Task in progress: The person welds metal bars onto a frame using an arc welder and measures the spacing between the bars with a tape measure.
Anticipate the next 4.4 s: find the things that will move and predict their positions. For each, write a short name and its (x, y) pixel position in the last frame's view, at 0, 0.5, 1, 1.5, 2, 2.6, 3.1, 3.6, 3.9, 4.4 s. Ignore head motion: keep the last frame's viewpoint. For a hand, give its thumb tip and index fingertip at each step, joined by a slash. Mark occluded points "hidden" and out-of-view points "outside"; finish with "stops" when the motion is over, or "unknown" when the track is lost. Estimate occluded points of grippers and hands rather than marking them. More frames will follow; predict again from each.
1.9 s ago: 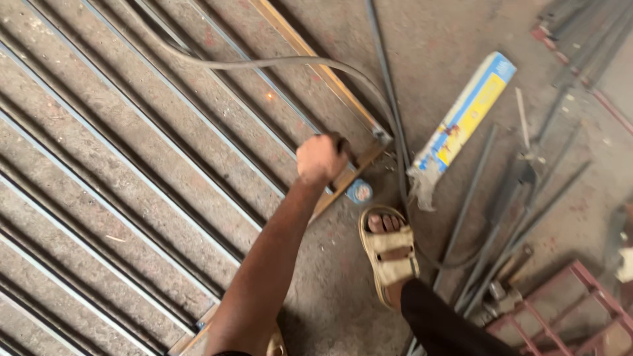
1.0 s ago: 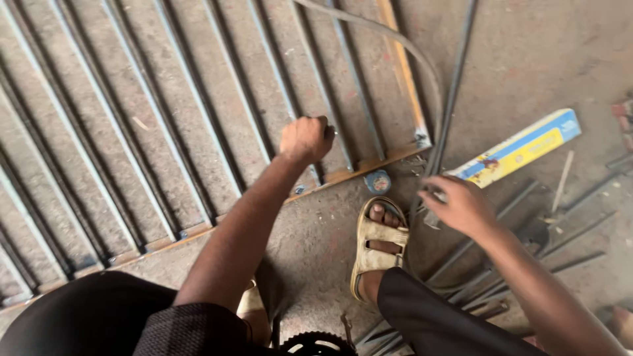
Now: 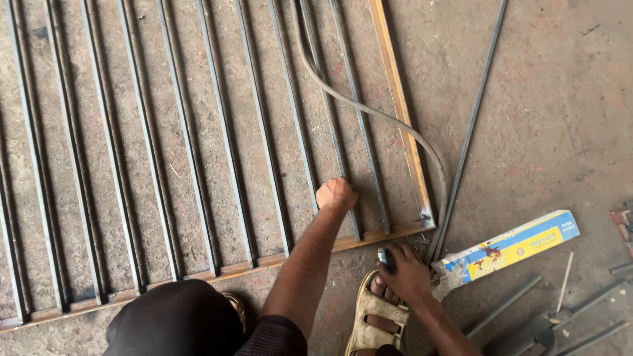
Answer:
round blue tape measure: (387, 258) (424, 228) (478, 226) (436, 203) (462, 233) (460, 237) (458, 243) (457, 243) (447, 232) (396, 182)
square steel bar: (326, 99) (337, 121) (357, 109) (339, 75) (345, 79) (339, 77) (344, 96) (341, 80) (344, 111) (370, 98)
left hand: (353, 191)/(345, 192) (356, 178)/(347, 179) (353, 170)/(341, 176) (371, 164)/(355, 166) (366, 153)/(357, 157) (361, 140)/(352, 155) (360, 138)/(350, 147) (361, 136)/(350, 149) (356, 136)/(340, 148) (389, 170)/(383, 180)
right hand: (380, 265)/(389, 245) (430, 215)/(421, 215) (472, 207)/(469, 203) (417, 195)/(421, 187) (451, 230)/(450, 225) (452, 233)/(451, 229) (451, 239)/(449, 239) (449, 241)/(446, 240) (438, 231)/(435, 228) (378, 185)/(393, 161)

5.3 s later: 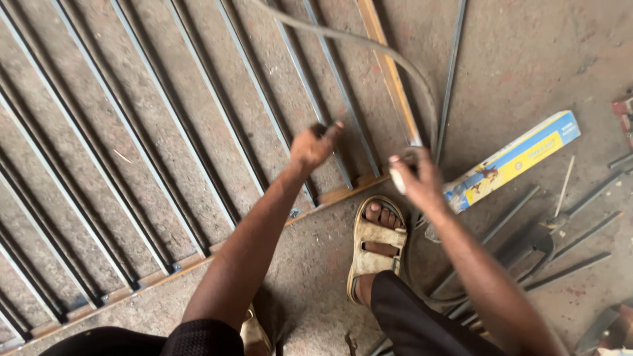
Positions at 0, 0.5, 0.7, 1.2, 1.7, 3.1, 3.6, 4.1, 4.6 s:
round blue tape measure: (402, 174) (279, 183) (259, 255) hidden hidden (234, 221) (216, 215) (224, 226) (229, 241)
square steel bar: (302, 69) (302, 69) (302, 69) (302, 69) (286, 27) (516, 48) (466, 114) stops
square steel bar: (452, 69) (452, 69) (452, 69) (452, 69) (452, 69) (452, 69) (453, 47) (395, 33) (260, 40)
grey welding cable: (389, 52) (389, 52) (407, 52) (228, 139) (235, 112) stops
left hand: (343, 125)/(329, 130) (290, 162)/(298, 159) (276, 252)/(288, 238) (279, 231)/(286, 191) (287, 249)/(295, 207) (234, 192)/(249, 179) (216, 183)/(230, 169) (225, 196)/(240, 184) (230, 215)/(242, 197)
right hand: (392, 157)/(402, 146) (419, 115)/(446, 92) (423, 101)/(448, 82) (343, 159)/(343, 153) (342, 140)/(349, 144) (448, 140)/(450, 142) (426, 147)/(426, 153) (398, 140)/(395, 154) (340, 148)/(347, 156)

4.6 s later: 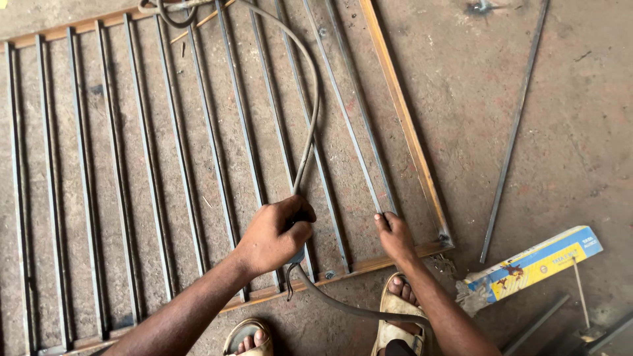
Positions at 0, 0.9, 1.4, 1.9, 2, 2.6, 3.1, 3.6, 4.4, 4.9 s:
round blue tape measure: (294, 252) (294, 243) (351, 225) (338, 217) (333, 214) (302, 254) (309, 255) (307, 262) (303, 252) (304, 251)
square steel bar: (346, 119) (362, 173) (362, 173) (368, 180) (368, 178) (361, 146) (352, 126) (356, 127) (377, 175) (374, 177)
left hand: (303, 229)/(309, 221) (301, 220)/(306, 216) (358, 200)/(354, 201) (344, 191)/(342, 193) (337, 186)/(335, 188) (312, 213)/(317, 221) (316, 217)/(320, 227) (316, 222)/(319, 231) (314, 215)/(316, 221) (315, 215)/(317, 221)
right hand: (376, 216)/(380, 224) (378, 205)/(389, 215) (397, 211)/(397, 208) (368, 234)/(380, 237) (368, 233)/(379, 235) (370, 232)/(381, 228) (370, 225)/(376, 235) (375, 223)/(384, 230) (398, 232)/(401, 232) (382, 248)/(392, 245)

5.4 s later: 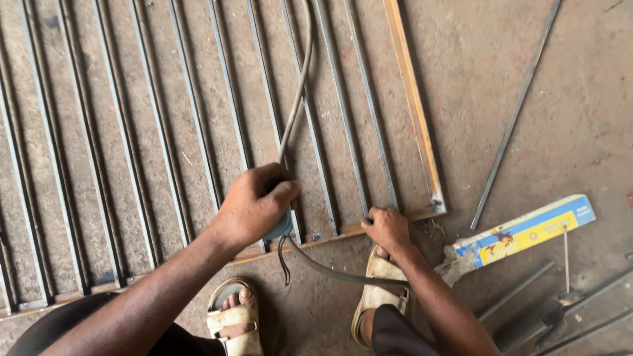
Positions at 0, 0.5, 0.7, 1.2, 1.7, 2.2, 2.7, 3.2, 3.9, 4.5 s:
round blue tape measure: (280, 224) (283, 228) (280, 226) (286, 227) (284, 224) (284, 226) (282, 231) (371, 195) (480, 198) (429, 207)
square steel bar: (343, 104) (336, 88) (334, 84) (336, 87) (329, 81) (328, 74) (332, 78) (348, 93) (343, 137) (341, 141)
left hand: (291, 186)/(294, 195) (294, 191)/(293, 196) (291, 190)/(292, 195) (298, 191)/(299, 194) (294, 189)/(296, 193) (294, 191)/(294, 195) (291, 197)/(293, 202) (368, 169)/(373, 170) (353, 150)/(344, 164) (346, 154)/(335, 157)
right hand: (361, 221)/(371, 218) (357, 212)/(365, 206) (359, 212)/(366, 208) (359, 211)/(367, 207) (356, 208)/(365, 202) (355, 194)/(365, 196) (356, 197)/(365, 200) (383, 209)/(389, 172) (456, 195)/(468, 189) (408, 211)/(418, 205)

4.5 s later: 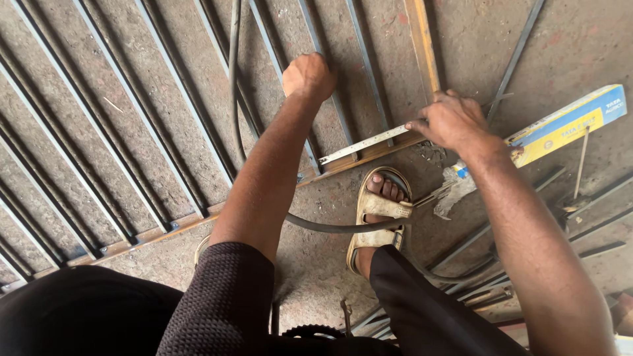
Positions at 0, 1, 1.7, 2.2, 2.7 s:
round blue tape measure: (435, 124) (430, 130) (433, 132) (448, 147) (448, 145)
square steel bar: (320, 54) (324, 65) (316, 44) (311, 2) (319, 3)
left hand: (330, 70)/(317, 76) (335, 65)/(319, 79) (339, 65)/(321, 66) (338, 52)/(330, 62) (345, 48)/(335, 59)
right hand: (410, 132)/(422, 122) (405, 136)/(419, 125) (409, 137)/(423, 129) (420, 154)/(434, 145) (422, 150)/(436, 141)

